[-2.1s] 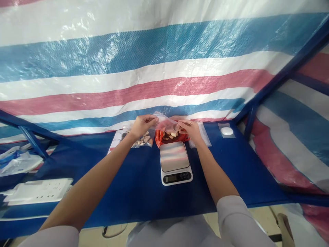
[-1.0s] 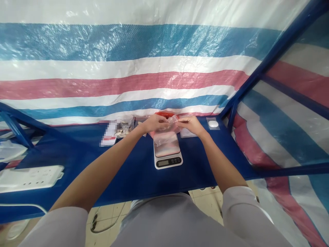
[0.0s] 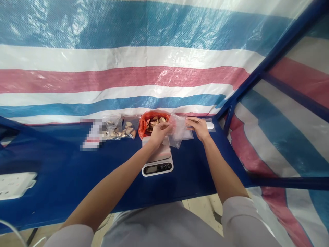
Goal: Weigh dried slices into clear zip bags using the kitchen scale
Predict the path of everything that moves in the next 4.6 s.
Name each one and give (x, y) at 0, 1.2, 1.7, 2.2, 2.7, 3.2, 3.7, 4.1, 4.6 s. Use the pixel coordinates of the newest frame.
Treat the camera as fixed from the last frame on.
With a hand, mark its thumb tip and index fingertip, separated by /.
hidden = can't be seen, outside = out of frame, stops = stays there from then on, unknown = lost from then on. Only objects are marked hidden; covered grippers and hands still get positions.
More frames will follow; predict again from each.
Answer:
left hand: (176, 125)/(173, 127) (188, 144)/(187, 141) (186, 144)/(184, 141) (186, 144)/(185, 140) (180, 140)/(181, 140) (187, 142)/(184, 139) (170, 142)/(170, 138) (139, 148)/(140, 142) (138, 154)/(138, 144)
right hand: (185, 121)/(185, 119) (184, 118)/(184, 119) (188, 118)/(185, 115) (180, 127)/(177, 125) (179, 128)/(176, 125) (183, 126)/(180, 123) (183, 139)/(180, 136) (175, 145)/(174, 140) (172, 146)/(172, 139)

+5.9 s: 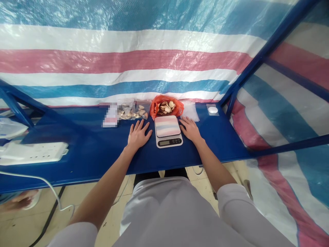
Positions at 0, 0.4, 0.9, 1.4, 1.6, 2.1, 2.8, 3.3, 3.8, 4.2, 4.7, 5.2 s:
clear zip bag: (125, 110) (125, 110) (125, 110) (127, 109) (127, 109) (129, 109) (137, 107) (146, 109) (155, 116) (161, 117) (161, 119) (162, 121)
left hand: (150, 130)/(148, 123) (147, 122)/(147, 116) (135, 112)/(133, 106) (133, 116)/(135, 107) (132, 116)/(135, 108) (135, 112)/(136, 109) (128, 101)/(131, 100) (137, 102)/(139, 101) (143, 109)/(144, 107) (159, 114)/(160, 115) (162, 108)/(161, 113) (163, 110)/(162, 114)
right hand: (181, 125)/(178, 120) (184, 120)/(181, 117) (182, 121)/(180, 117) (182, 121)/(179, 117) (182, 121)/(179, 118) (182, 121)/(179, 117) (180, 116)/(176, 113) (161, 108)/(159, 102) (162, 110)/(162, 109) (161, 111)/(161, 111) (161, 112)/(159, 111) (161, 116)/(160, 114)

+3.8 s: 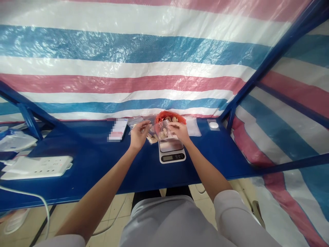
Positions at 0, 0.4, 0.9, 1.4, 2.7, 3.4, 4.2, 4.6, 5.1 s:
clear zip bag: (159, 131) (166, 132) (166, 134) (166, 135) (162, 134) (162, 133) (160, 127) (161, 122) (164, 118)
left hand: (150, 125)/(151, 122) (164, 129)/(165, 130) (167, 124)/(165, 128) (168, 126)/(167, 129) (163, 127)/(160, 131) (159, 129)/(155, 132) (158, 134)/(159, 122) (158, 127)/(156, 125) (161, 121)/(160, 120)
right hand: (167, 126)/(167, 125) (166, 127)/(165, 126) (166, 128)/(164, 126) (166, 131)/(164, 129) (166, 128)/(165, 130) (167, 127)/(168, 130) (166, 121)/(166, 124) (173, 116)/(171, 116) (173, 113)/(171, 114)

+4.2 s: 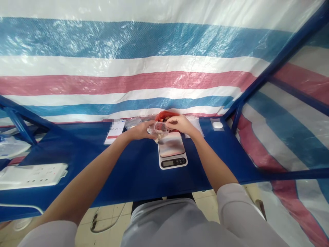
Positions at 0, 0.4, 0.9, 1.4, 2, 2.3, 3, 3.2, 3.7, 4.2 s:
clear zip bag: (159, 131) (161, 125) (163, 120) (164, 115) (158, 113) (159, 113) (160, 113) (160, 114) (159, 112) (158, 111)
left hand: (157, 138)/(159, 124) (157, 131)/(155, 128) (160, 124)/(159, 123) (158, 114)/(155, 114) (155, 109)/(153, 106) (157, 108)/(154, 107) (162, 104)/(159, 108) (160, 106)/(156, 109) (151, 108)/(149, 111) (154, 103)/(152, 106)
right hand: (166, 125)/(166, 128) (173, 118)/(171, 118) (173, 115)/(171, 116) (177, 111)/(174, 111) (170, 115)/(168, 116) (170, 116)/(167, 117) (169, 116)/(167, 118) (170, 117)/(168, 118) (170, 116)/(167, 118) (167, 117)/(165, 119)

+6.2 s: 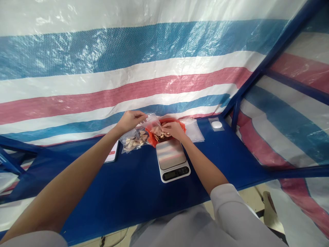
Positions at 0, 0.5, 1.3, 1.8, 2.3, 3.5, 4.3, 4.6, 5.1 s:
clear zip bag: (154, 124) (157, 124) (158, 125) (158, 121) (157, 123) (155, 124) (161, 135) (165, 145) (178, 139)
left hand: (149, 117)/(147, 120) (153, 117)/(150, 121) (152, 116)/(151, 120) (151, 112)/(150, 117) (151, 114)/(150, 120) (151, 117)/(148, 121) (151, 130)/(150, 131) (165, 134)/(163, 130) (177, 132)/(175, 134)
right hand: (162, 129)/(161, 131) (165, 126)/(165, 127) (166, 124)/(165, 125) (168, 121)/(168, 122) (166, 127)/(166, 128) (167, 128)/(167, 129) (173, 132)/(173, 132) (174, 135)/(173, 134) (187, 131)/(185, 127)

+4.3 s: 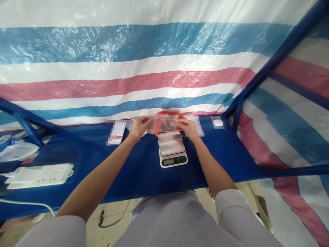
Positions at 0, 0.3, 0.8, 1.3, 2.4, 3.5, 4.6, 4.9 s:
clear zip bag: (163, 124) (166, 133) (179, 129) (192, 129) (194, 126) stops
left hand: (155, 118)/(153, 120) (167, 122)/(166, 120) (178, 121)/(177, 124) (186, 124)/(185, 124) (194, 137)/(193, 135) (197, 138)/(195, 135) (153, 147)/(154, 139) (155, 147)/(154, 138)
right hand: (175, 123)/(174, 123) (176, 125)/(174, 124) (187, 122)/(186, 120) (199, 119)/(198, 119) (197, 119)/(196, 117) (194, 124)/(190, 122) (188, 141)/(185, 136) (188, 141)/(185, 136)

